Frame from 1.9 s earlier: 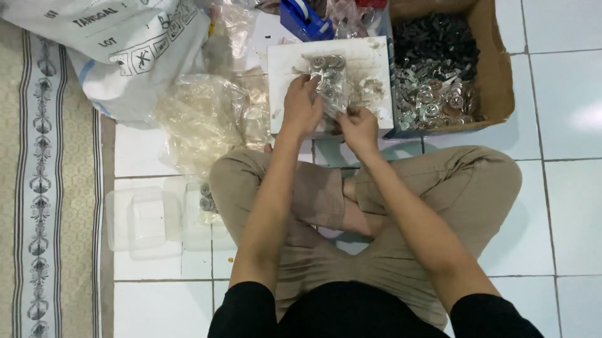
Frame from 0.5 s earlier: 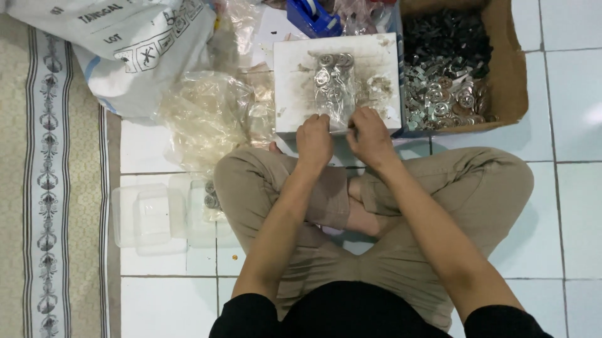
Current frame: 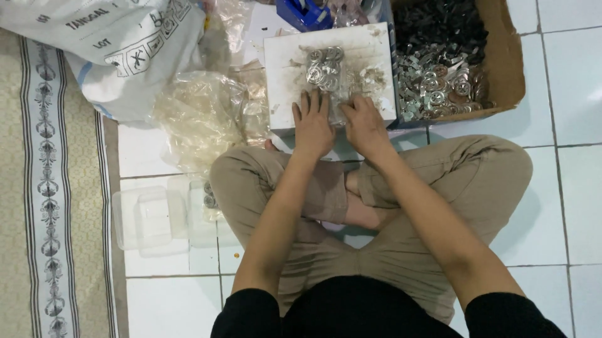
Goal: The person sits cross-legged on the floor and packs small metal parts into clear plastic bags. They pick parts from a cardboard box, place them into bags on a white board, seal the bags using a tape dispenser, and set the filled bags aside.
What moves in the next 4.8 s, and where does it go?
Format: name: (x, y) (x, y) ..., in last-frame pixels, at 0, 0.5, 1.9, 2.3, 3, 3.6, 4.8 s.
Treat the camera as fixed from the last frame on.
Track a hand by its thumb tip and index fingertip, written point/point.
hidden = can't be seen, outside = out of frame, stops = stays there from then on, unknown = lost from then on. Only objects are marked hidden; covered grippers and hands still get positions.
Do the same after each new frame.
left hand: (329, 126)/(325, 95) (320, 134)/(325, 111) (320, 90)/(322, 90) (318, 86)/(317, 88) (340, 111)/(339, 90) (344, 116)/(344, 93) (347, 121)/(343, 93)
right hand: (350, 117)/(341, 110) (350, 135)/(342, 120) (345, 89)/(344, 86) (343, 85)/(347, 86) (349, 82)/(343, 76) outside (317, 13)/outside

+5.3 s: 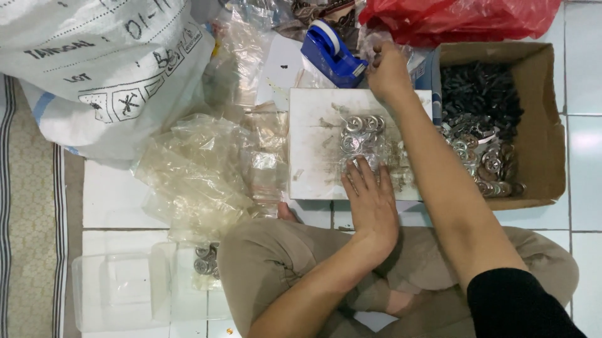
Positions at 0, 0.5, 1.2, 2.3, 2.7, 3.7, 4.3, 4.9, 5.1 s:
clear plastic packet of metal discs: (363, 140) (363, 140) (363, 138) (373, 144) (375, 148) (376, 156) (370, 146) (292, 185) (194, 274)
strip of clear tape: (371, 62) (385, 94) (367, 150) hidden hidden hidden hidden hidden hidden
left hand: (384, 198)/(382, 164) (381, 197)/(373, 163) (390, 203)/(372, 171) (369, 160)/(370, 162) (351, 139)/(336, 137) (380, 173)/(367, 143) (351, 151)/(341, 145) (265, 220)/(266, 216) (172, 323)/(120, 318)
right hand: (368, 69)/(372, 46) (388, 98)/(387, 93) (368, 153)/(375, 143) (396, 152)/(381, 122) (405, 126)/(408, 134) (369, 185)/(380, 144) (387, 147)/(396, 144) (314, 169)/(310, 168) (198, 243)/(199, 238)

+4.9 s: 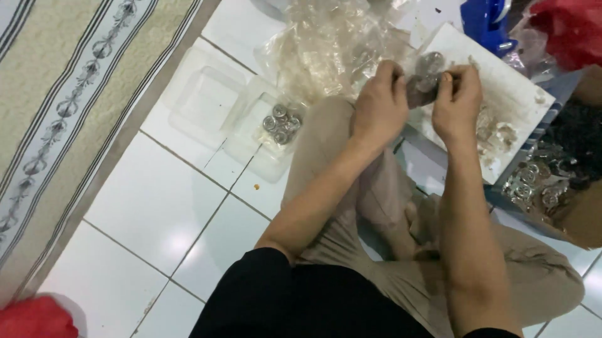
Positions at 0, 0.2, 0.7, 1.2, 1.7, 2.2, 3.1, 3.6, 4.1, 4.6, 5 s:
clear plastic packet of metal discs: (425, 77) (312, 93) (268, 117) (271, 118) stops
bunch of round metal discs: hidden hidden hidden hidden hidden hidden hidden (560, 199) (539, 153) (473, 109) (483, 109)
left hand: (400, 81)/(400, 80) (285, 108)/(258, 77) (265, 132)/(257, 114) (309, 101)/(299, 85) (456, 156)/(463, 135) (546, 186)/(553, 186) (541, 203)/(550, 203) (567, 201)/(576, 200) (543, 153)/(550, 153) (474, 110)/(490, 89) (484, 124)/(502, 100)
right hand: (449, 77)/(446, 75) (331, 71)/(331, 70) (272, 91)/(271, 84) (343, 121)/(353, 95) (558, 184)/(572, 176) (571, 211)/(579, 216) (563, 222)/(557, 229) (584, 213)/(581, 209) (574, 161)/(578, 170) (491, 112)/(500, 103) (500, 115)/(512, 108)

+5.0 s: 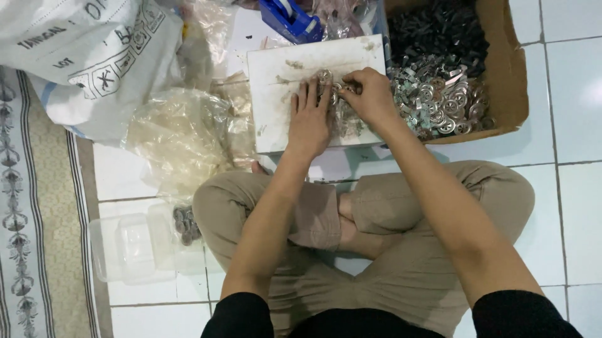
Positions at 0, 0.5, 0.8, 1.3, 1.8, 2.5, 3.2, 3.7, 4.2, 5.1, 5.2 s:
bunch of round metal discs: (334, 88) (326, 95) stops
few round metal discs: hidden hidden hidden (475, 95) (484, 92) (342, 88) (334, 91) hidden hidden hidden hidden
round metal disc: hidden hidden hidden hidden hidden hidden hidden hidden hidden (435, 87) (398, 86)
left hand: (333, 108)/(330, 80) (423, 115)/(433, 104) (446, 113)/(455, 107) (451, 102)/(469, 92) (477, 95)/(483, 87) (340, 89)/(342, 84) (322, 98)/(310, 75) (437, 119)/(449, 99) (447, 110)/(453, 117) (409, 89)/(411, 75) (359, 84)/(364, 78)
right hand: (339, 91)/(344, 78) (500, 87)/(515, 81) (499, 104)/(491, 94) (493, 107)/(483, 111) (499, 88)/(499, 90) (352, 80)/(352, 83) (339, 104)/(337, 82) (487, 109)/(497, 105) (485, 113)/(462, 108) (448, 91)/(444, 84) (408, 84)/(404, 79)

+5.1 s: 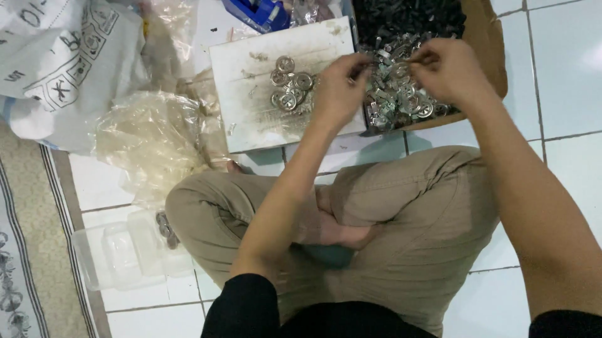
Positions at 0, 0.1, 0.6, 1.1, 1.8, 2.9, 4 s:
clear plastic bag: hidden hidden hidden hidden hidden (116, 133) (233, 76)
bunch of round metal discs: (290, 84) (291, 83) (298, 76) (293, 75) (289, 87) (276, 104) (280, 96)
round metal disc: (401, 69) (360, 71) (296, 71) hidden hidden hidden hidden
left hand: (371, 73)/(373, 58) (316, 73)/(321, 66) (276, 71)/(266, 49) (288, 74)/(280, 58) (202, 122)/(204, 109) (160, 149)/(155, 137) (239, 126)/(240, 116)
right hand: (413, 72)/(409, 64) (369, 68)/(366, 63) (304, 68)/(301, 43) (292, 94)/(285, 68) (293, 104)/(303, 72) (259, 138)/(256, 110) (283, 123)/(271, 78)

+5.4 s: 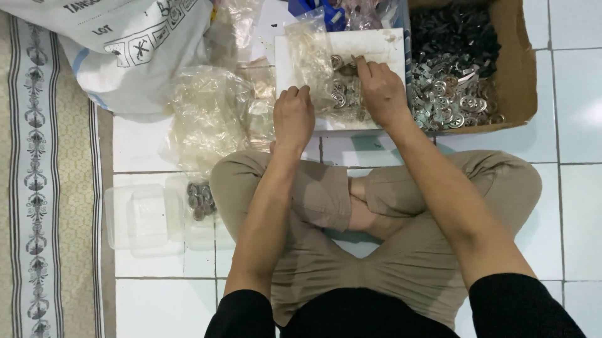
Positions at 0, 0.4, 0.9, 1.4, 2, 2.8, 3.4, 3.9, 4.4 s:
clear plastic bag: (309, 56) (309, 59) (290, 64) (270, 80) (281, 77) (283, 68) (286, 65) stops
bunch of round metal discs: (342, 83) (343, 76) (339, 68) (339, 68) (331, 72) (329, 56) (329, 56) (329, 56) (305, 52)
small stack of metal discs: hidden (339, 96) (335, 102) (321, 88) (312, 89) (297, 84) (287, 63) (279, 47) (276, 46)
left hand: (302, 100)/(305, 100) (311, 95)/(311, 102) (322, 98)/(326, 93) (310, 90)/(313, 84) (307, 99)/(308, 94) (326, 95)/(329, 92) (304, 35)/(313, 32) (310, 105)/(311, 102) (306, 105)/(310, 108)
right hand: (370, 74)/(360, 56) (378, 72)/(376, 58) (340, 99)/(346, 88) (322, 103)/(326, 71) (334, 102)/(335, 76) (333, 98)/(333, 95) (312, 73)/(307, 69) (342, 87)/(341, 66) (323, 79)/(324, 58)

